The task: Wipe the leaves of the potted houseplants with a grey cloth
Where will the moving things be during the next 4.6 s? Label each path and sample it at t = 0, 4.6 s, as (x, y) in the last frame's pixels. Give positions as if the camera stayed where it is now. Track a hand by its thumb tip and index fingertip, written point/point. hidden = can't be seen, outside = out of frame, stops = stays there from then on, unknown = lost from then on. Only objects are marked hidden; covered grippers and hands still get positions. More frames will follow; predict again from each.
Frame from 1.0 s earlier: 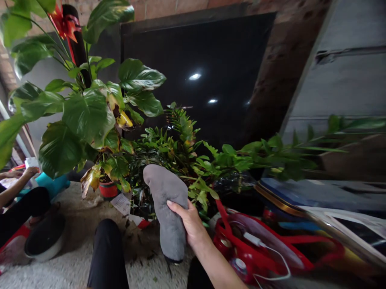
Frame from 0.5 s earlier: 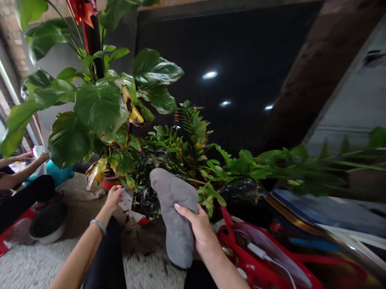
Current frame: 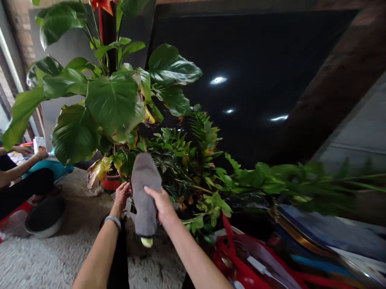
grey cloth with yellow underside: (145, 193) (192, 184)
left hand: (132, 184)/(130, 185) (141, 185)/(140, 186)
right hand: (146, 190)/(149, 187) (186, 188)/(192, 188)

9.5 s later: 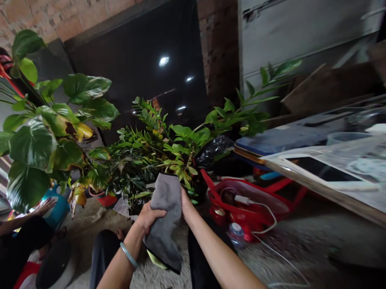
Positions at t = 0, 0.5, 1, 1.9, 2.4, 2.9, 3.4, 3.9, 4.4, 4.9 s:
grey cloth with yellow underside: (165, 221) (162, 226) (152, 206) (141, 173) (132, 172) (130, 175) (141, 176) (132, 182) (140, 191) (141, 194)
left hand: (167, 215)/(165, 205) (164, 224)/(163, 213) (154, 200)/(152, 196) (138, 171)/(137, 168) (131, 173)/(130, 169) (129, 175)/(129, 171) (139, 174)/(138, 170) (130, 179)/(130, 175) (137, 184)/(138, 179) (137, 188)/(139, 182)

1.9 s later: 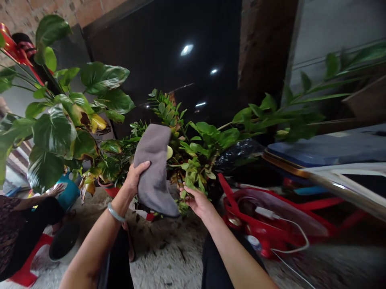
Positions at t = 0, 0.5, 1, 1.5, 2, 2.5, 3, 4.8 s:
grey cloth with yellow underside: (154, 169) (144, 167) (142, 170) (153, 172) (144, 177) (151, 187) (153, 190) hidden
left hand: (151, 167)/(150, 164) (144, 168)/(142, 164) (141, 170)/(140, 166) (152, 170)/(150, 165) (141, 174)/(141, 170) (149, 180)/(150, 175) (149, 185)/(151, 178) unknown
right hand: (181, 188)/(184, 185) (180, 188)/(182, 186) (180, 187)/(182, 186) (177, 189)/(178, 189) (178, 189)/(179, 189) (177, 189)/(178, 190) (182, 190)/(183, 191) (176, 191)/(177, 190)

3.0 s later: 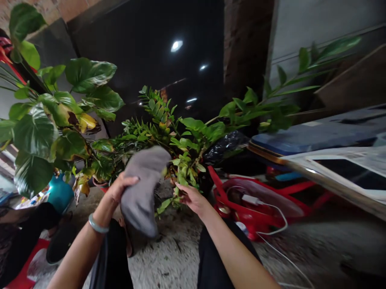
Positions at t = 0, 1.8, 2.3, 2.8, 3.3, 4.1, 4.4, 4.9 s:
grey cloth with yellow underside: (144, 188) hidden (111, 166) (131, 171) (145, 192) (136, 158) (161, 203) (148, 201)

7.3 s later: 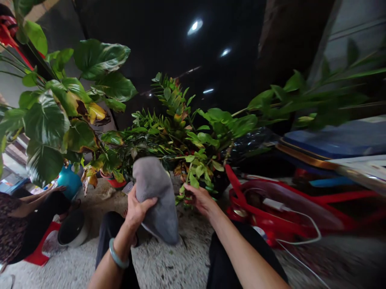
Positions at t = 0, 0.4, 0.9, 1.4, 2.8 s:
grey cloth with yellow underside: (156, 198) (164, 210) (156, 207) (152, 193) (157, 216)
left hand: (156, 198)/(148, 186) (165, 206)/(161, 195) (159, 203)/(156, 194) (157, 194)/(153, 185) (160, 208)/(157, 195)
right hand: (182, 185)/(184, 186) (184, 186)/(187, 187) (182, 187)/(185, 188) (180, 188)/(183, 189) (175, 175)/(176, 175)

